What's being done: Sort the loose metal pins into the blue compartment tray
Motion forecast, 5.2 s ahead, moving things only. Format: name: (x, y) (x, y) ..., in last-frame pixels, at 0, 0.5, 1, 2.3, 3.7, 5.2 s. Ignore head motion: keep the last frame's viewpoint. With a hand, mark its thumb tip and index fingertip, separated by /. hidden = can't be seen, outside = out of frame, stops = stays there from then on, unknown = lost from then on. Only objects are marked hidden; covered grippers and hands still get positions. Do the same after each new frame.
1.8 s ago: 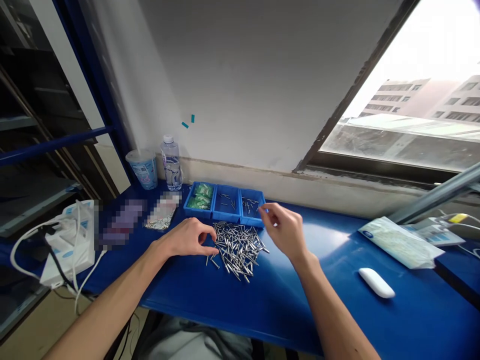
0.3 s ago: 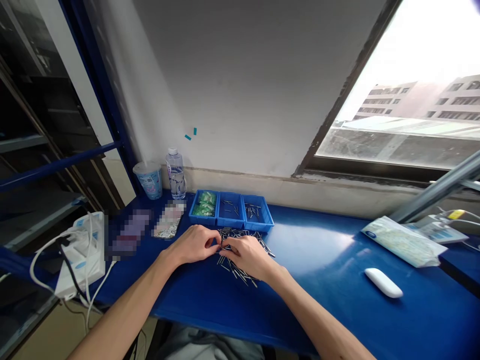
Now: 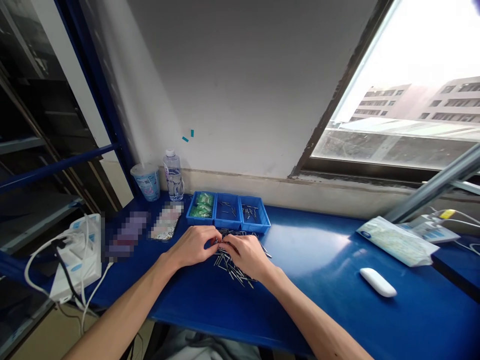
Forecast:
left hand: (220, 243)/(220, 245) (220, 237)/(227, 232) (221, 239)/(228, 237) (218, 234)/(218, 237) (216, 241)/(218, 249) (216, 244)/(214, 253)

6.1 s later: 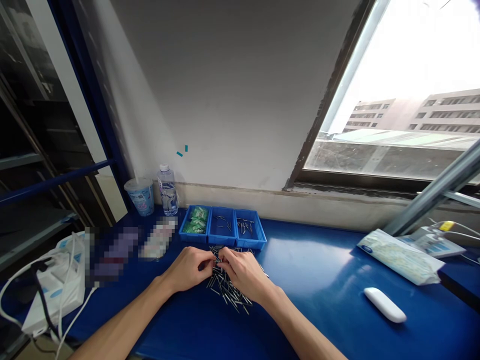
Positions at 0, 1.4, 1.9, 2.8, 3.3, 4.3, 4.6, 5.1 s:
left hand: (211, 263)/(210, 273) (210, 265)/(205, 273) (210, 265)/(205, 273) (210, 265)/(205, 275) (210, 264)/(205, 275) (210, 265)/(204, 275) (212, 264)/(208, 275) (204, 247)/(204, 249)
right hand: (220, 261)/(219, 262) (219, 262)/(220, 265) (220, 261)/(219, 264) (218, 262)/(219, 265) (219, 259)/(221, 268) (217, 263)/(220, 269) (219, 260)/(221, 269) (243, 216)/(242, 213)

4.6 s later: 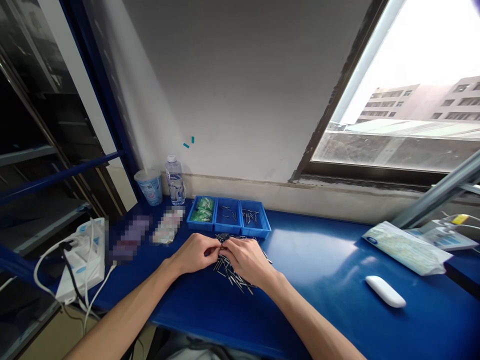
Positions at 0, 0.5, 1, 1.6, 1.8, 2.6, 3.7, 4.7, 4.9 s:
left hand: (218, 249)/(214, 259) (210, 234)/(210, 236) (218, 235)/(215, 239) (221, 236)/(222, 240) (224, 240)/(221, 243) (220, 237)/(222, 244) (217, 243)/(219, 251) stops
right hand: (224, 246)/(227, 254) (249, 205)/(247, 202) (234, 230)/(230, 232) (224, 239)/(224, 242) (223, 239)/(222, 245) (229, 234)/(228, 241) (226, 241)/(228, 247) (223, 243)/(224, 244) (224, 241)/(227, 247)

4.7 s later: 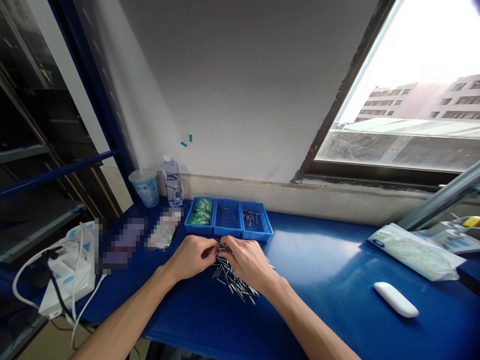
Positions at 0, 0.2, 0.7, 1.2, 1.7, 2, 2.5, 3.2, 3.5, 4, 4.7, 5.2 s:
small bunch of metal pins: (222, 247) (223, 247) (222, 246) (222, 248) (221, 247) (221, 247) (249, 222) hidden hidden hidden hidden hidden
left hand: (215, 249)/(218, 256) (216, 249)/(219, 256) (215, 250)/(217, 259) (216, 251)/(214, 261) (215, 251)/(214, 261) (215, 251)/(214, 260) (214, 240)/(215, 244) (212, 249)/(211, 252) (211, 246)/(213, 248) (216, 253)/(219, 253) (213, 253)/(215, 251) (215, 245)/(215, 249)
right hand: (223, 248)/(224, 250) (224, 247)/(227, 253) (224, 249)/(225, 252) (224, 250)/(226, 255) (228, 251)/(226, 255) (227, 251)/(225, 254) (246, 224)/(240, 221) (222, 246)/(220, 241) (224, 245)/(222, 249) (223, 249)/(220, 256) (219, 250)/(217, 249) (224, 243)/(221, 247)

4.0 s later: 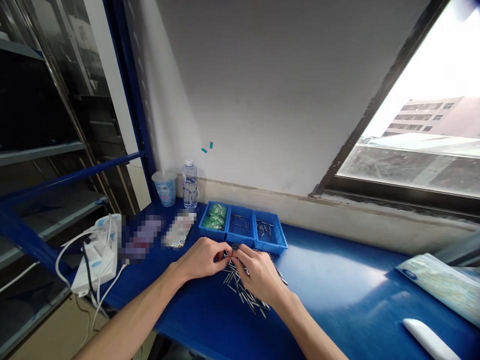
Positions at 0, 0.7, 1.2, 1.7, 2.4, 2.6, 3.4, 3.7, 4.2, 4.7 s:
left hand: (228, 259)/(231, 259) (226, 258)/(228, 256) (229, 250)/(228, 255) (227, 251)/(230, 259) (227, 253)/(230, 259) (227, 253)/(230, 259) (227, 253)/(229, 260) (228, 254)/(229, 260) (227, 253)/(227, 261) (227, 248)/(228, 255)
right hand: (236, 255)/(232, 262) (232, 255)/(230, 254) (238, 250)/(234, 254) (237, 249)/(237, 257) (237, 251)/(235, 255) (234, 254)/(233, 252) (237, 250)/(234, 254) (238, 251)/(235, 254) (236, 251)/(233, 250) (244, 247)/(240, 253)

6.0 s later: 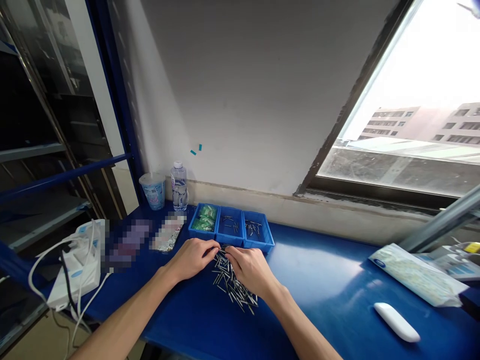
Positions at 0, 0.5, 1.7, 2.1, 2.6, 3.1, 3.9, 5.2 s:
left hand: (217, 249)/(221, 252) (217, 251)/(223, 255) (217, 255)/(220, 262) (217, 256)/(218, 263) (216, 256)/(218, 264) (217, 256)/(216, 266) stops

